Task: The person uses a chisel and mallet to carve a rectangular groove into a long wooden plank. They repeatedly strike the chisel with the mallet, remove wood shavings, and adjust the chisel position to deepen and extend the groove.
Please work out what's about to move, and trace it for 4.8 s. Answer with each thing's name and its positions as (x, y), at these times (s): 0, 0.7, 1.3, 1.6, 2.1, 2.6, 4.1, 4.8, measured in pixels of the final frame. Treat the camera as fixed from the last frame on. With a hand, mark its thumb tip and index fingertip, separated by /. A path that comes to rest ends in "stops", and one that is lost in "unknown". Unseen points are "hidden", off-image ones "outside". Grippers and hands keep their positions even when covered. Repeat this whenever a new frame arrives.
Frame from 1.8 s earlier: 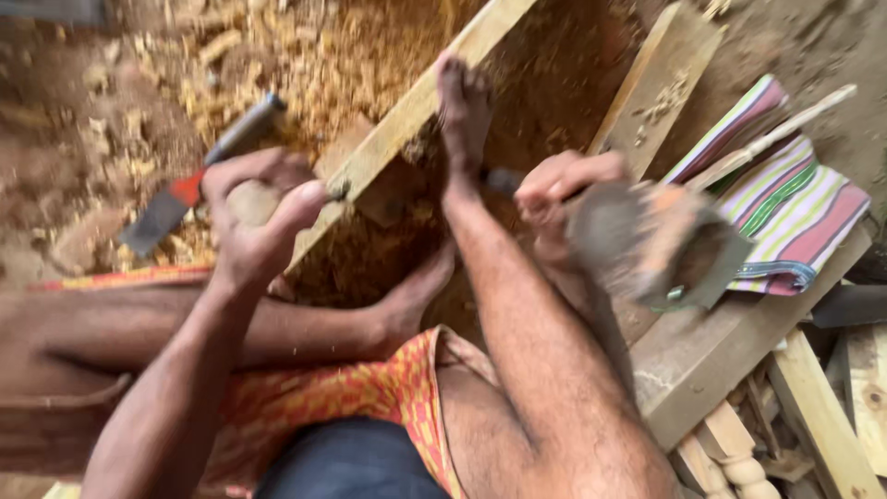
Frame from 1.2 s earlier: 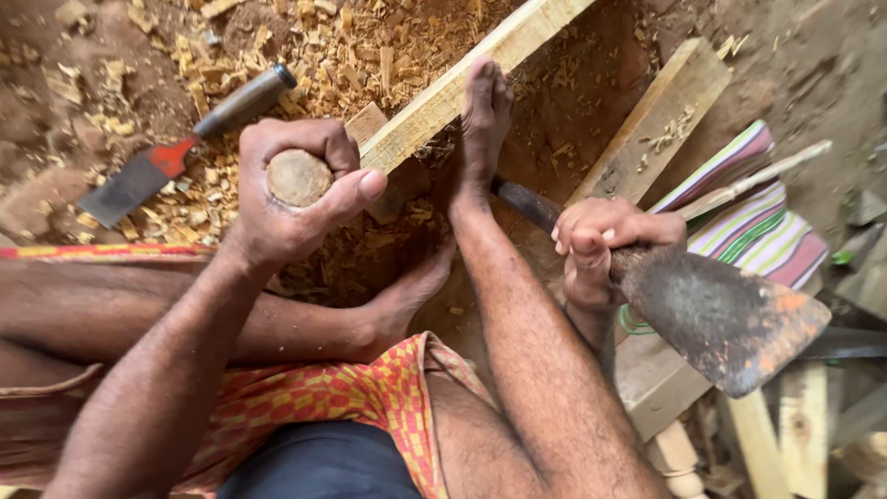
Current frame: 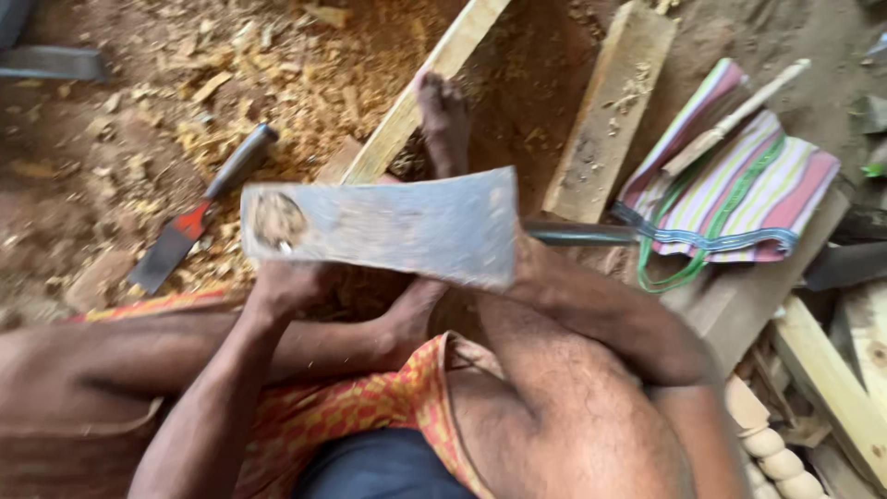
narrow chisel with round wooden handle: hidden (259, 220) (249, 210) (248, 211) (229, 236) (234, 238) (300, 221) (322, 154)
iron adze with dark handle (used as mallet): (388, 229) (635, 230) (644, 240) (640, 233) (623, 234) (619, 241) (611, 279) (649, 236)
left hand: (357, 229)/(354, 202) (307, 209)/(285, 230) (301, 199)/(283, 220) (297, 203)/(282, 220) (269, 244)/(259, 249) (277, 244)/(264, 255) (339, 186)/(325, 214) (380, 166)/(355, 170)
right hand: (421, 69)/(413, 69) (467, 97)/(454, 81) (462, 101)/(451, 74) (463, 98)/(446, 71) (463, 99)/(444, 70) (454, 93)/(451, 76) (431, 84)/(438, 90) (451, 93)/(451, 92)

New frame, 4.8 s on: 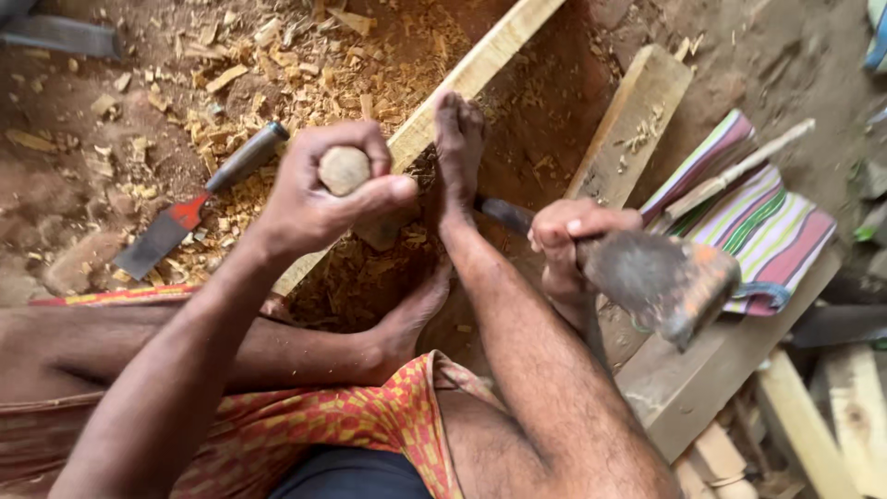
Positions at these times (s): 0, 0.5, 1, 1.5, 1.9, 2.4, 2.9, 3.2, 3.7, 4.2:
narrow chisel with round wooden handle: (344, 171) (380, 176) (423, 192) (423, 177) (396, 189) (332, 253) (450, 111) (260, 196) (272, 121) (329, 193)
iron adze with dark handle (used as mallet): (654, 280) (714, 324) (708, 275) (662, 219) (532, 158) (519, 136) (666, 204) (664, 259) (684, 254) (676, 249)
left hand: (402, 190)/(375, 189) (433, 201)/(406, 192) (456, 205)/(430, 202) (442, 196)/(435, 191) (443, 187)/(432, 173) (424, 245)/(408, 247) (450, 120)/(447, 121) (356, 228)/(323, 206) (280, 145)/(270, 152) (331, 213)/(326, 215)
right hand: (471, 115)/(472, 114) (437, 121)/(453, 87) (416, 116)/(431, 90) (544, 239)/(556, 221) (478, 216)/(491, 194) (467, 200)/(482, 181) (550, 192)/(580, 192) (544, 224)/(583, 214) (542, 189)/(563, 176) (567, 219)/(603, 212)

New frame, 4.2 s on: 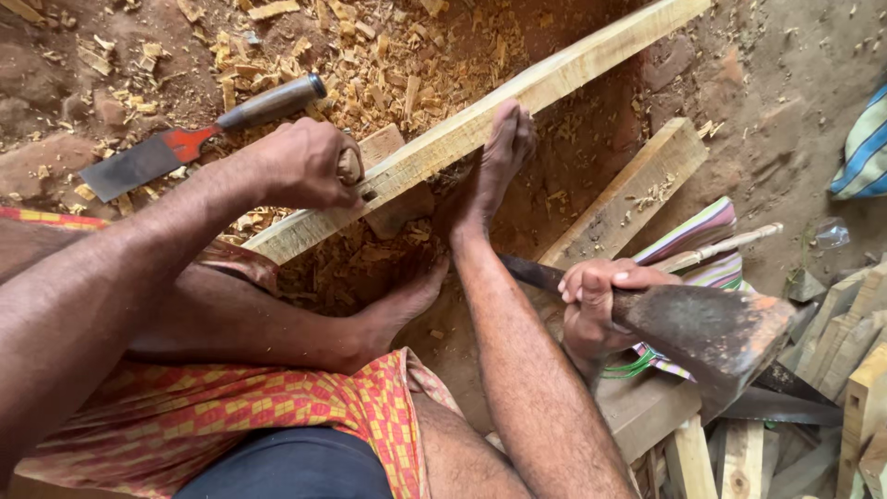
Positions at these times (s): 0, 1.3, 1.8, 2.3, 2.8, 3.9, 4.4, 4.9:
narrow chisel with round wooden handle: (346, 166) (414, 187) (385, 211) (338, 237) (295, 262) (322, 162) (350, 165) (410, 182)
iron adze with dark handle (used as mallet): (696, 330) (710, 323) (576, 263) (543, 258) (606, 243) (670, 333) (697, 314) (701, 336)
left hand: (343, 188)/(336, 188) (452, 223)/(426, 217) (413, 241)/(433, 173) (474, 172)/(451, 167) (273, 305)/(258, 311) (368, 154)/(354, 146) (370, 187)/(358, 177) (473, 210)/(421, 144)
right hand: (598, 270)/(633, 274) (600, 260)/(636, 266) (494, 226)/(506, 206) (504, 79)/(514, 72) (515, 118)/(515, 99) (501, 129)/(523, 112) (516, 131)/(520, 115) (537, 192)/(562, 192)

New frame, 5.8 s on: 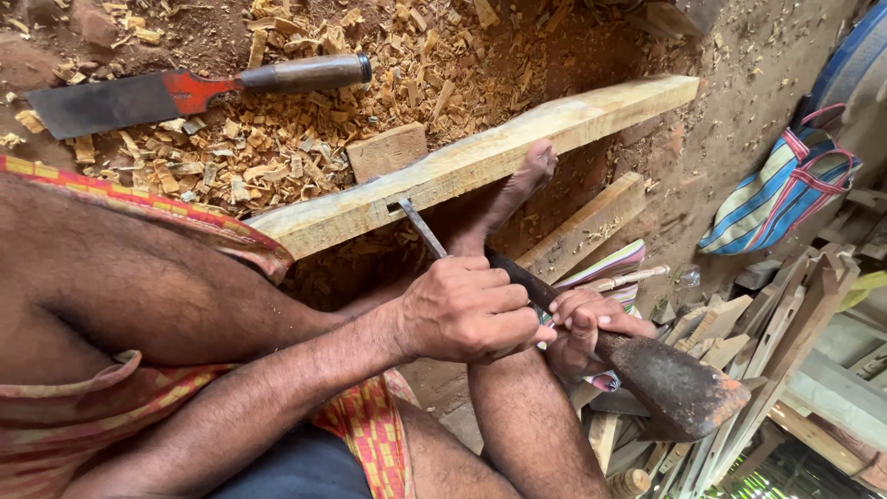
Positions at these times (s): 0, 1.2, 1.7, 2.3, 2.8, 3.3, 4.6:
narrow chisel with round wooden handle: (464, 277) (458, 265) (458, 276) (463, 266) (462, 254) (468, 288) (431, 238)
iron adze with dark handle (used as mallet): (665, 381) (630, 349) (689, 426) (699, 422) (645, 419) (692, 425) (558, 310)
left hand: (546, 336)/(501, 323) (528, 295)/(506, 305) (526, 329)/(510, 328) (527, 301)/(512, 300) (526, 289)/(507, 283) (541, 328)/(517, 342) (496, 283)/(487, 270)
right hand: (588, 311)/(610, 318) (527, 294)/(544, 289) (619, 345)/(637, 352) (629, 341)/(654, 350) (523, 291)/(541, 288) (621, 350)/(645, 355) (596, 312)/(599, 299)

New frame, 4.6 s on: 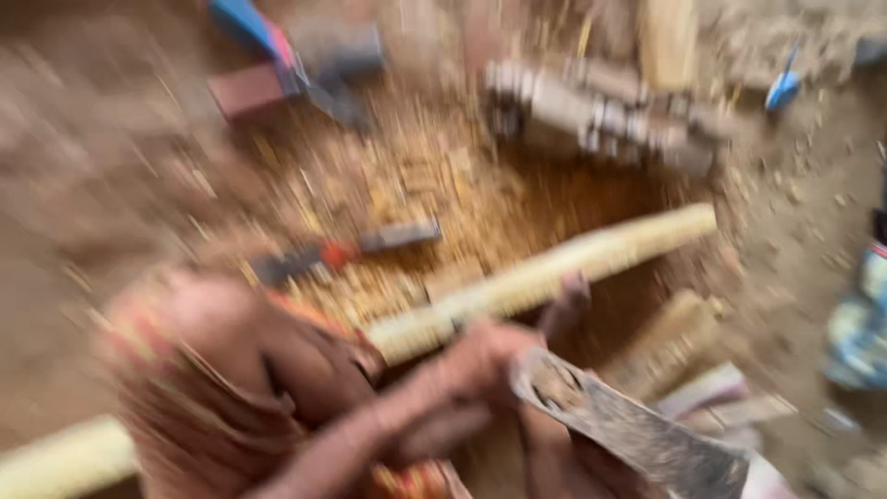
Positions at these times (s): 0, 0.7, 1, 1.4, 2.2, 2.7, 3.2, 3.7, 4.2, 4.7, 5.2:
narrow chisel with round wooden handle: (485, 349) (489, 353) (531, 366) (513, 371) (500, 363) (496, 361) (509, 348) (494, 367) (501, 363) (577, 357) (551, 296)
iron adze with dark handle (used as mallet): (624, 430) (572, 360) (695, 472) outside outside outside outside (685, 466) outside outside outside
left hand: (542, 387)/(532, 375) (537, 367)/(505, 368) (572, 400)/(568, 355) (583, 420)/(551, 411) (565, 413)/(544, 402) (561, 413)/(538, 399) (565, 380)/(551, 371) (544, 414)/(535, 409) (532, 415)/(550, 389) (592, 402)/(581, 368) (592, 335)/(563, 319)
right hand: (662, 430)/(665, 417) (628, 363)/(619, 370) (633, 390)/(638, 391) (649, 429)/(675, 442) (648, 432)/(677, 445) (646, 431)/(673, 444) (675, 470)/(683, 479) (597, 421)/(612, 416) (672, 440)/(697, 449) (655, 435)/(681, 447) (654, 459)/(679, 465)

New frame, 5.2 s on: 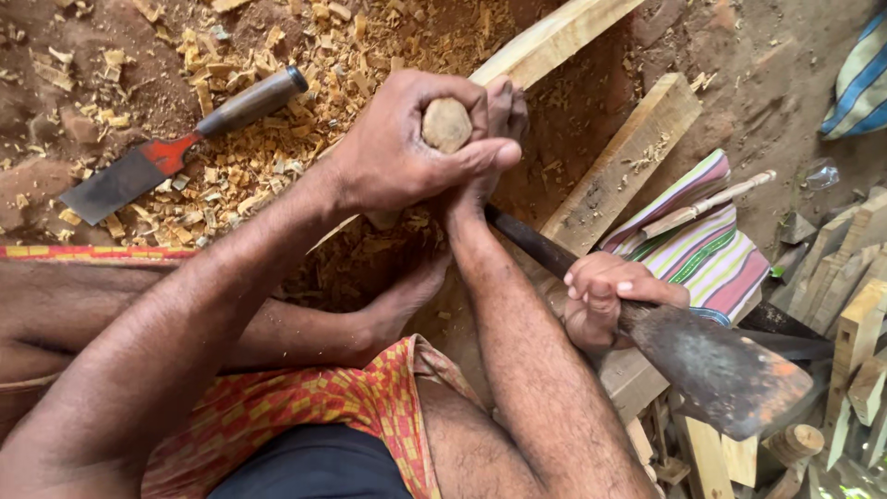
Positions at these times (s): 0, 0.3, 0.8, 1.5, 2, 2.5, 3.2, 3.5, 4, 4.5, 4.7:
narrow chisel with round wooden handle: (445, 126) (442, 121) (470, 202) (462, 212) (444, 237) (447, 164) (474, 194) (480, 199) (455, 206) (445, 181) (429, 190)
iron adze with dark handle (used as mallet): (707, 363) (711, 366) (755, 359) (596, 248) (588, 208) (724, 359) (705, 293) (793, 336) (642, 265) (628, 234) (720, 286)
left hand: (506, 167)/(471, 154) (499, 152)/(470, 140) (495, 231)/(472, 219) (475, 244)/(478, 222) (485, 225)/(479, 219) (501, 211)/(461, 206) (512, 224)/(476, 200) (512, 222)/(476, 202) (469, 224)/(461, 208) (479, 179)/(461, 183) (489, 204)/(457, 189)
right hand: (605, 289)/(635, 287) (518, 235)/(548, 228) (522, 247)/(547, 236) (513, 255)/(529, 238) (508, 236)/(520, 222) (625, 288)/(653, 293) (619, 273)/(649, 265) (635, 288)/(663, 272) (549, 293)/(565, 263) (542, 238)/(559, 213) (624, 234)/(650, 239)

